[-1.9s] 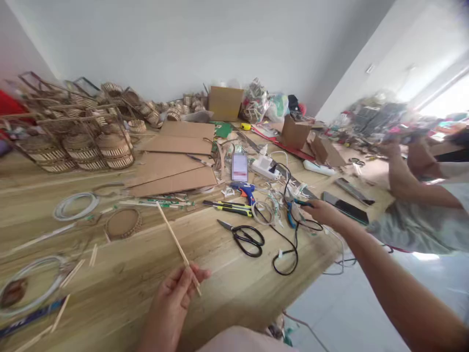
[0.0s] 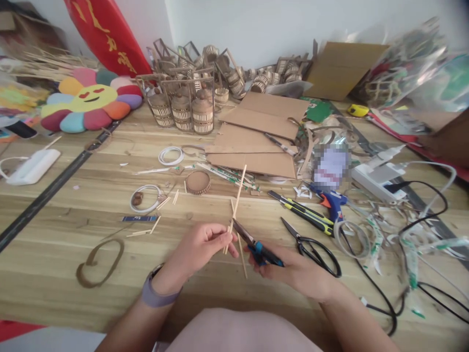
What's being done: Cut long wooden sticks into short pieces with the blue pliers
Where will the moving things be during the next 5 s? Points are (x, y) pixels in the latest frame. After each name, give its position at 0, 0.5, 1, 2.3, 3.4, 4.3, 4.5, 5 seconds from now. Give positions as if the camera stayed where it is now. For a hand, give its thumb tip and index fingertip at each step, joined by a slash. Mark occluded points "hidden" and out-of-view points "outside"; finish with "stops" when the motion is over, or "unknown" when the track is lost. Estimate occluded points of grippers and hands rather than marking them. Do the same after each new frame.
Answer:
blue-handled pliers: (256, 248) (257, 256) (255, 258) (257, 261) (272, 254) (273, 262) (277, 252) (269, 274)
long wooden stick: (236, 207) (245, 223) (250, 231) (252, 234) (241, 221) (275, 223) (247, 225) (250, 234)
left hand: (235, 234)/(236, 250) (241, 249)/(239, 270) (244, 257)/(246, 280) (246, 261)/(245, 285) (241, 245)/(247, 261) (252, 279)/(252, 301) (243, 259)/(244, 278) (249, 260)/(248, 281)
right hand: (260, 271)/(253, 267) (266, 285)/(251, 273) (270, 288)/(252, 275) (271, 289)/(255, 280) (278, 246)/(261, 261) (283, 263)/(259, 267) (280, 253)/(270, 255) (274, 299)/(266, 292)

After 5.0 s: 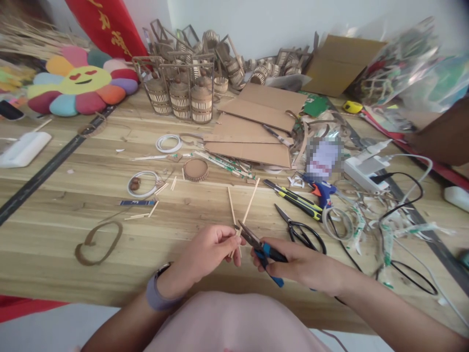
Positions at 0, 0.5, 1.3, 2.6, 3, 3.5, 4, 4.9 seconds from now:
blue-handled pliers: (262, 250) (257, 246) (257, 244) (259, 247) (258, 246) (256, 241) (260, 224) (271, 223)
long wooden stick: (245, 215) (251, 222) (252, 222) (253, 225) (255, 225) (255, 213) (262, 217) (269, 221)
left hand: (245, 237)/(243, 256) (253, 240)/(245, 263) (252, 240)/(246, 263) (255, 238)/(253, 255) (249, 239)/(251, 257) (243, 230)/(243, 249) (240, 235)/(237, 249) (240, 227)/(239, 243)
right hand: (266, 271)/(259, 266) (266, 268)/(255, 262) (264, 266)/(253, 260) (254, 263)/(252, 267) (263, 260)/(258, 261) (256, 255)/(252, 256) (256, 226)/(250, 216) (259, 227)/(260, 231)

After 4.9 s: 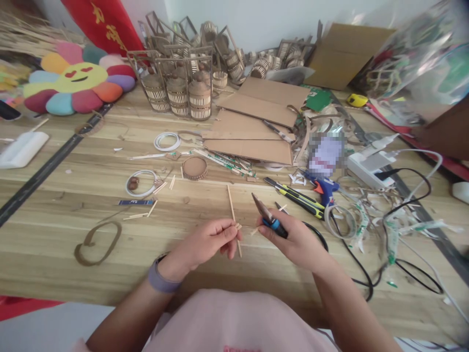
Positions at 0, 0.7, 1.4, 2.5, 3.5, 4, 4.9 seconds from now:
blue-handled pliers: (272, 222) (248, 225) (249, 223) (259, 241) hidden (257, 242) (257, 242)
long wooden stick: (269, 220) (254, 226) (236, 206) (245, 222) (249, 227) stops
bunch of short wooden stick pieces: (237, 227) (237, 233) (232, 229) (235, 239) (239, 240) stops
left hand: (239, 227)/(238, 243) (249, 236)/(242, 247) (245, 217)/(244, 226) (244, 232)/(247, 247) (252, 234)/(250, 251) (251, 233)/(245, 255) (252, 234)/(250, 250)
right hand: (259, 227)/(260, 230) (249, 237)/(239, 220) (236, 237)/(242, 214) (251, 253)/(249, 257) unknown

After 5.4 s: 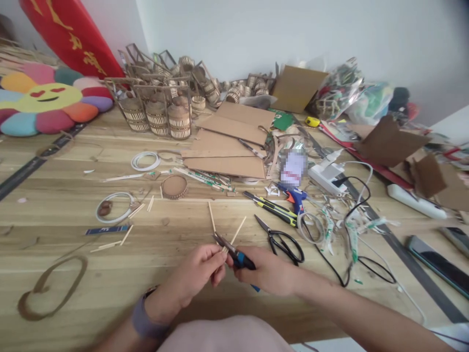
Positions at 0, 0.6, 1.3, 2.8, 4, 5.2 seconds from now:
blue-handled pliers: (237, 257) (238, 257) (248, 238) (232, 242) (227, 239) (238, 253)
long wooden stick: (233, 241) (235, 240) (225, 237) (224, 253) (220, 228) (230, 245)
bunch of short wooden stick pieces: (223, 251) (225, 251) (216, 246) (217, 246) (215, 240) (223, 252)
left hand: (232, 249)/(230, 268) (233, 247)/(230, 266) (222, 244)/(219, 262) (229, 243)/(226, 260) (228, 237)/(230, 247) (234, 249)/(235, 265)
right hand: (242, 275)/(235, 272) (239, 270)/(235, 270) (238, 242)/(234, 235) (229, 249)/(228, 246) (220, 250)/(221, 226) (230, 269)/(229, 279)

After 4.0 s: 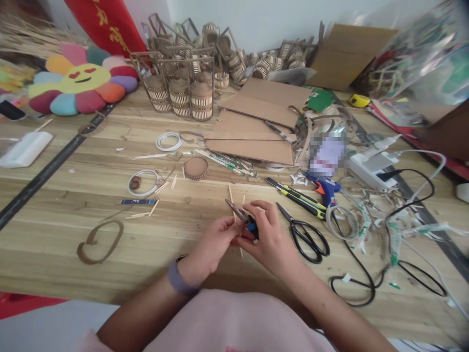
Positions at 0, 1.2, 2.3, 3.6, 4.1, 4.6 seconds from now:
blue-handled pliers: (248, 223) (262, 237) (261, 239) (262, 239) (290, 222) (260, 227)
long wooden stick: (242, 211) (252, 228) (253, 227) (253, 228) (243, 218) (248, 231)
bunch of short wooden stick pieces: (237, 222) (244, 234) (246, 232) (246, 230) (235, 222) hidden
left hand: (251, 220)/(252, 231) (257, 232)/(255, 248) (258, 233)/(254, 247) (255, 230)/(254, 244) (241, 221)/(242, 236) (243, 236)/(241, 247)
right hand: (240, 232)/(242, 209) (254, 251)/(251, 259) (252, 248)/(253, 253) (257, 250)/(258, 250) (275, 228)/(273, 225) (256, 229)/(258, 229)

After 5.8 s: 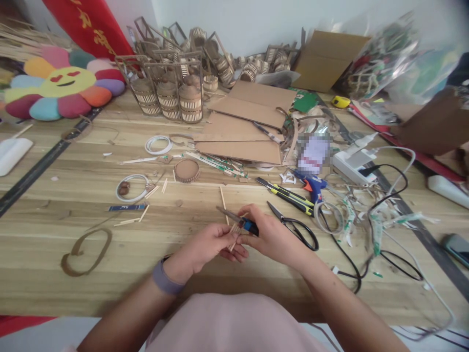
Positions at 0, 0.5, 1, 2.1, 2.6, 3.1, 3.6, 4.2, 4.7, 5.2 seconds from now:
blue-handled pliers: (245, 224) (244, 230) (236, 217) (239, 221) (240, 221) (246, 218) (259, 213) (266, 206) (262, 208) (259, 210)
long wooden stick: (227, 220) (227, 220) (227, 220) (232, 213) (232, 213) (235, 209) (246, 200) (257, 199) (253, 198) (231, 197)
bunch of short wooden stick pieces: (232, 235) (230, 222) (165, 213) (157, 215) (165, 213) (200, 217) (217, 214) (221, 207) stops
left hand: (247, 231)/(243, 245) (241, 223)/(243, 234) (172, 213)/(175, 220) (213, 227)/(213, 235) (172, 216)/(173, 217) (201, 230)/(204, 233) (225, 239)/(226, 240) (243, 226)/(245, 240) (252, 225)/(252, 239) (242, 217)/(243, 228)
right hand: (242, 235)/(239, 218) (234, 242)/(238, 201) (235, 226)/(233, 213) (250, 226)/(245, 226) (251, 225)/(246, 225) (251, 224)/(246, 219) (256, 217)/(252, 210) (254, 209)/(254, 205) (249, 208)/(251, 206) (243, 214)/(248, 211)

